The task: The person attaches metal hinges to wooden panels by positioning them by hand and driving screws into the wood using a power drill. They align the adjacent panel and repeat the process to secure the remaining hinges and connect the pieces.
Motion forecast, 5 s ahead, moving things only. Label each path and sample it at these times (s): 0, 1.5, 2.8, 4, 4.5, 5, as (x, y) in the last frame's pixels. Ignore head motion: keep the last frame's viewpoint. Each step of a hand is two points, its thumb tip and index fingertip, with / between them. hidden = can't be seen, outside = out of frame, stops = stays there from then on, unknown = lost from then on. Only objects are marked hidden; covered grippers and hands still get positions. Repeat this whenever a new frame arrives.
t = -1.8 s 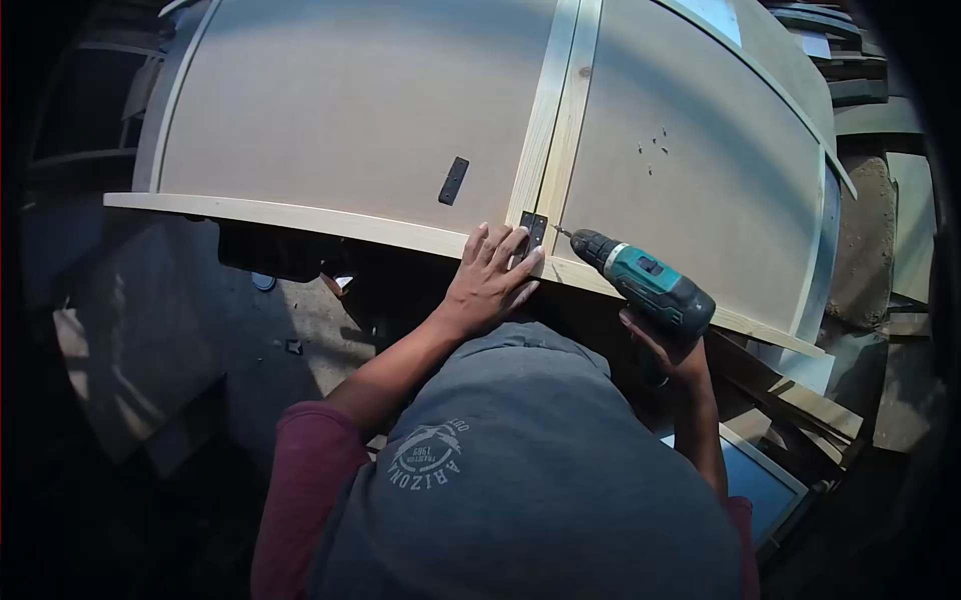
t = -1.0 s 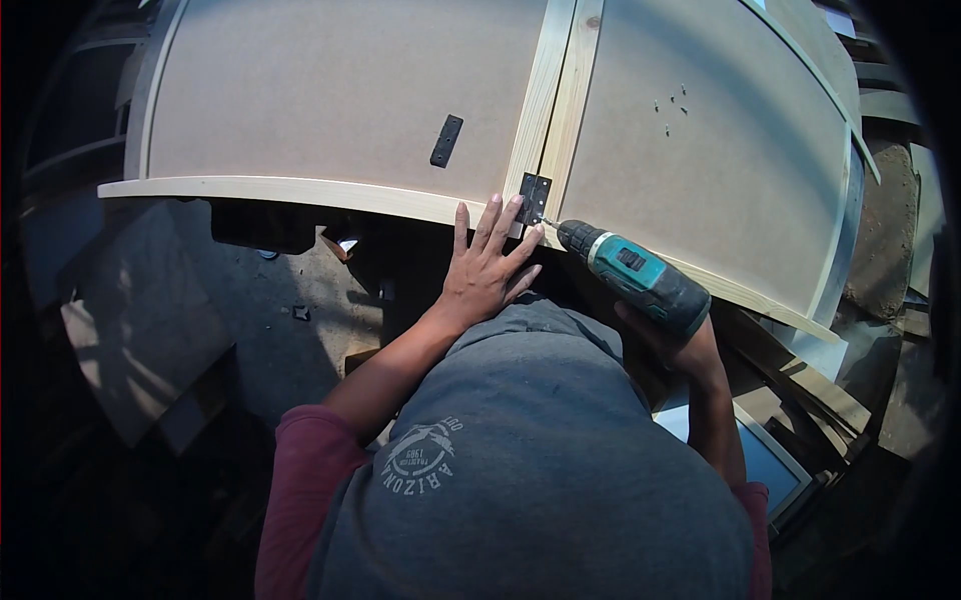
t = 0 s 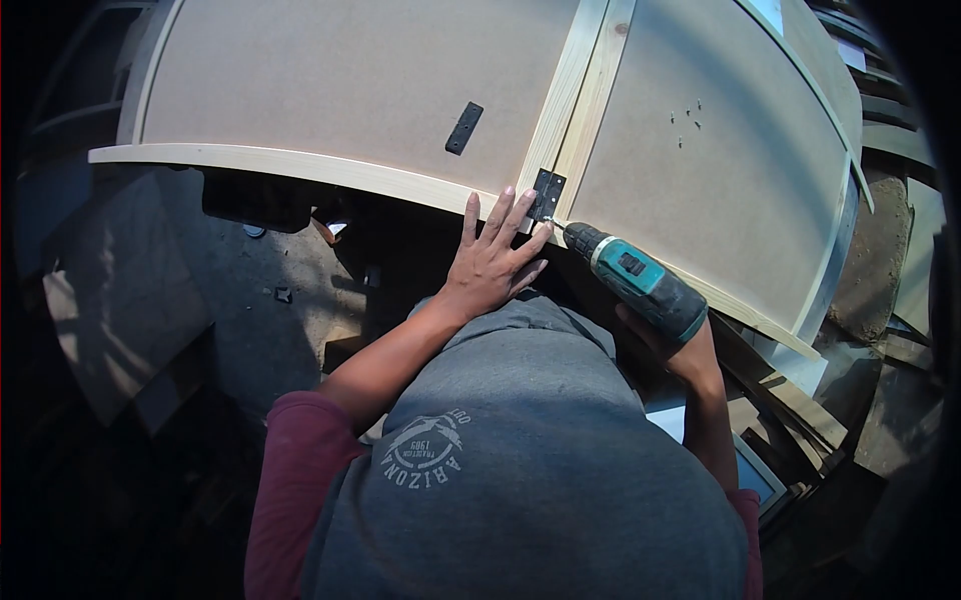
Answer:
teal cordless drill: (641, 280) (621, 253) (605, 257) (720, 314) (694, 317) (675, 304)
small metal screw: hidden hidden hidden (662, 235) (601, 233) (581, 231)
right hand: (620, 314)/(630, 290) (638, 272)/(645, 249) (630, 278)/(631, 247) (690, 340)/(698, 325) (665, 342)/(672, 325) (661, 331)/(662, 311)

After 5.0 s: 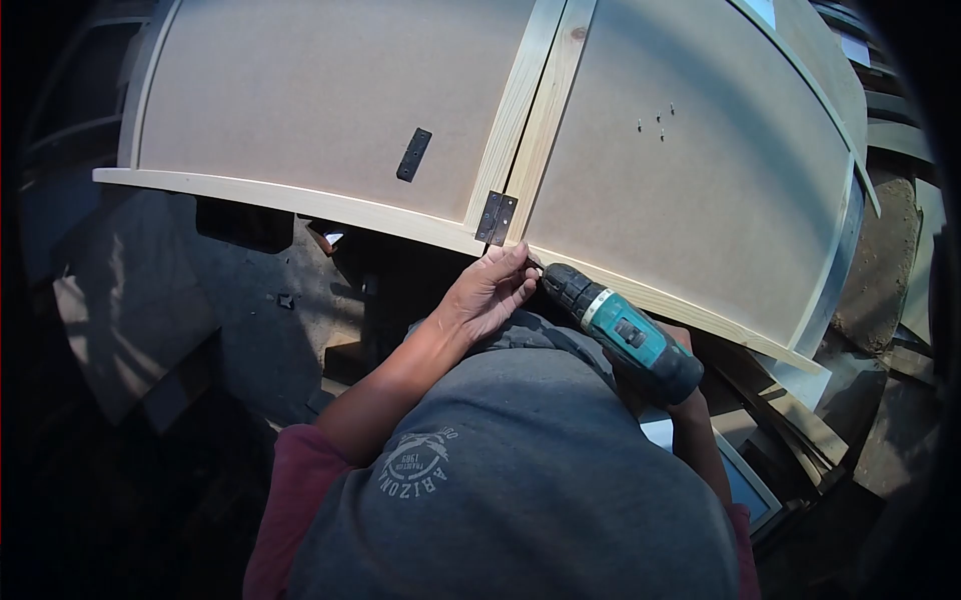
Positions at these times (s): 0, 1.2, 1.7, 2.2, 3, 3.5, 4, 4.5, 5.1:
teal cordless drill: (628, 331) (652, 256) (677, 233) (665, 215) (653, 207) (707, 170) (701, 174) (664, 165) (642, 165)
small metal screw: (527, 255) (530, 205) (522, 204) (511, 207) (508, 205) (502, 207) (558, 175) (547, 176) (539, 177)
left hand: (516, 242)/(527, 253) (536, 219)/(545, 194) (530, 215)/(533, 192) (516, 216)/(522, 192) (511, 215)/(522, 190) (504, 219)/(522, 189) (527, 220)/(532, 195) (578, 242)/(585, 225) (585, 244)/(594, 227)
right hand: (610, 360)/(613, 338) (642, 277)/(648, 256) (681, 270)/(675, 233) (682, 267)/(673, 223) (689, 243)/(683, 197) (814, 283)/(813, 228) (793, 260)/(792, 209) (738, 222)/(736, 178) (704, 204)/(702, 168)

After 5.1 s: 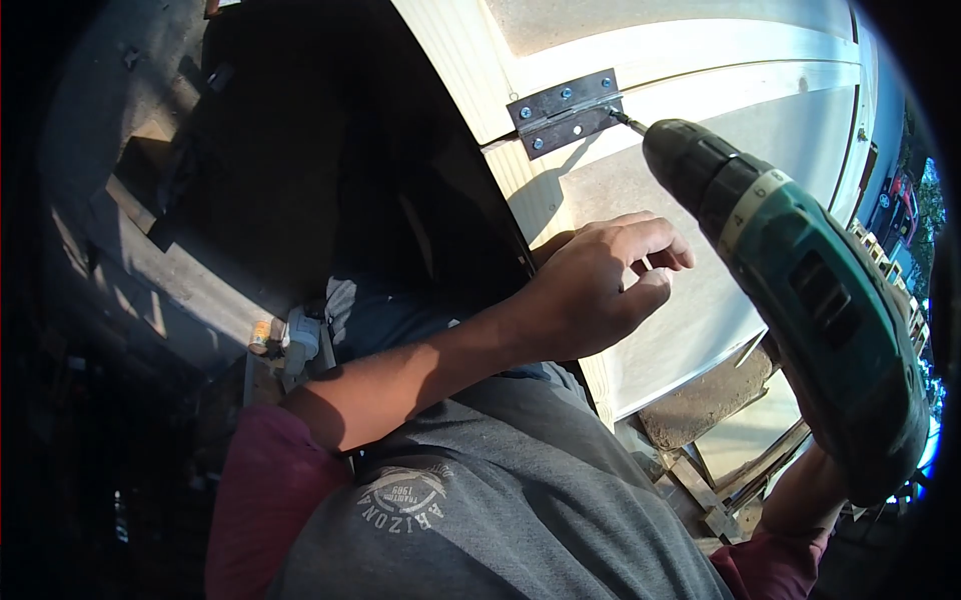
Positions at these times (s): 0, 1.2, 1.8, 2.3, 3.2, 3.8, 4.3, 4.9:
teal cordless drill: (800, 285) (666, 331) (665, 332) (665, 332) (665, 332) (665, 332) (665, 332) (693, 353)
small metal screw: hidden (768, 210) (768, 210) (763, 211) (728, 192) (729, 210) (730, 211) (747, 185)
left hand: (664, 282)/(674, 263) (503, 226)/(513, 94) (462, 153)/(517, 43) (466, 158)/(521, 47) unknown
right hand: (797, 371)/(810, 332) (662, 344)/(694, 310) (759, 253)/(770, 231) (768, 217)/(772, 210) (734, 197)/(726, 185) (731, 204)/(720, 211) (678, 352)/(709, 295) (657, 375)/(719, 325)

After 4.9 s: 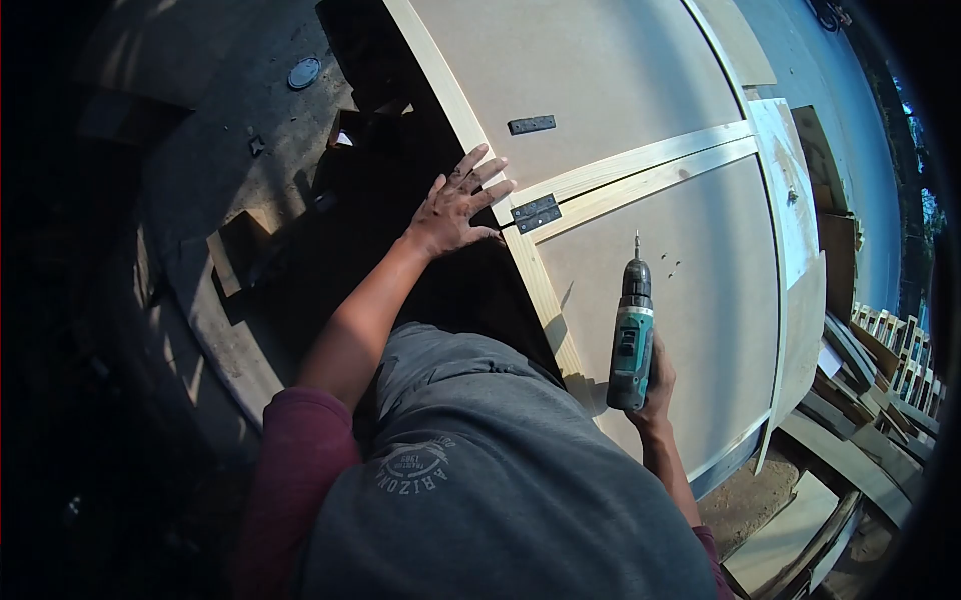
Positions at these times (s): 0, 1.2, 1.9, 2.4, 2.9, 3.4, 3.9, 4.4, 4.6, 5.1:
teal cordless drill: (632, 342) (625, 290) (624, 214) (618, 224) (620, 228) (620, 222) (613, 216) (624, 349) (608, 354) (612, 315)
small metal screw: (637, 235) (545, 224) (540, 221) (542, 222) (543, 222) (544, 223) (540, 222) hidden hidden hidden
left hand: (493, 242)/(514, 187) (495, 243)/(518, 186) (504, 248)/(518, 190) (503, 253)/(521, 195) (503, 252)/(519, 191) (503, 253)/(521, 192) (501, 248)/(518, 185) (526, 268)/(543, 227) (535, 193)/(531, 167) (543, 109)/(538, 110)
right hand: (613, 367)/(646, 321) (597, 319)/(610, 306) (630, 243)/(631, 226) (629, 238)/(629, 216) (632, 241)/(634, 219) (632, 232)/(634, 212) (628, 233)/(618, 199) (637, 373)/(645, 336) (624, 375)/(636, 342) (632, 330)/(658, 287)

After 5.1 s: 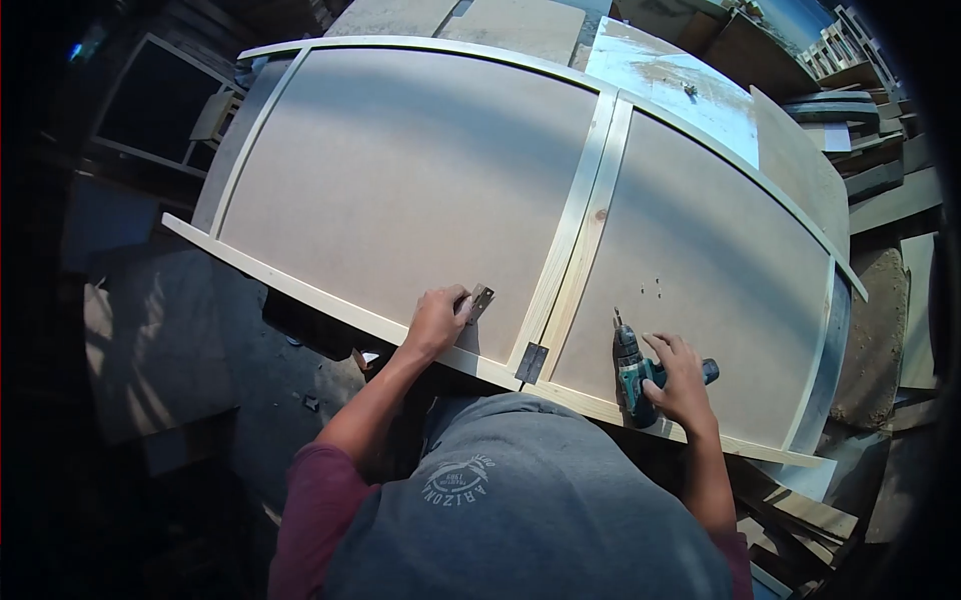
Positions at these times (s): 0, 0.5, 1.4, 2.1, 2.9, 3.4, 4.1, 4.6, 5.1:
black metal hinge: (478, 303) (607, 240) (647, 87) (645, 85) (618, 99) stops
left hand: (469, 298)/(467, 297) (597, 231)/(595, 239) (625, 110)/(621, 85) (626, 114)/(616, 88) (613, 88)/(609, 79) (614, 96)/(613, 85) (611, 105)/(611, 85) stops
right hand: (655, 382)/(649, 337) (603, 243)/(605, 249) (641, 88)/(644, 95) (645, 86)/(648, 92) (621, 97)/(626, 110) (626, 102)/(628, 94) stops

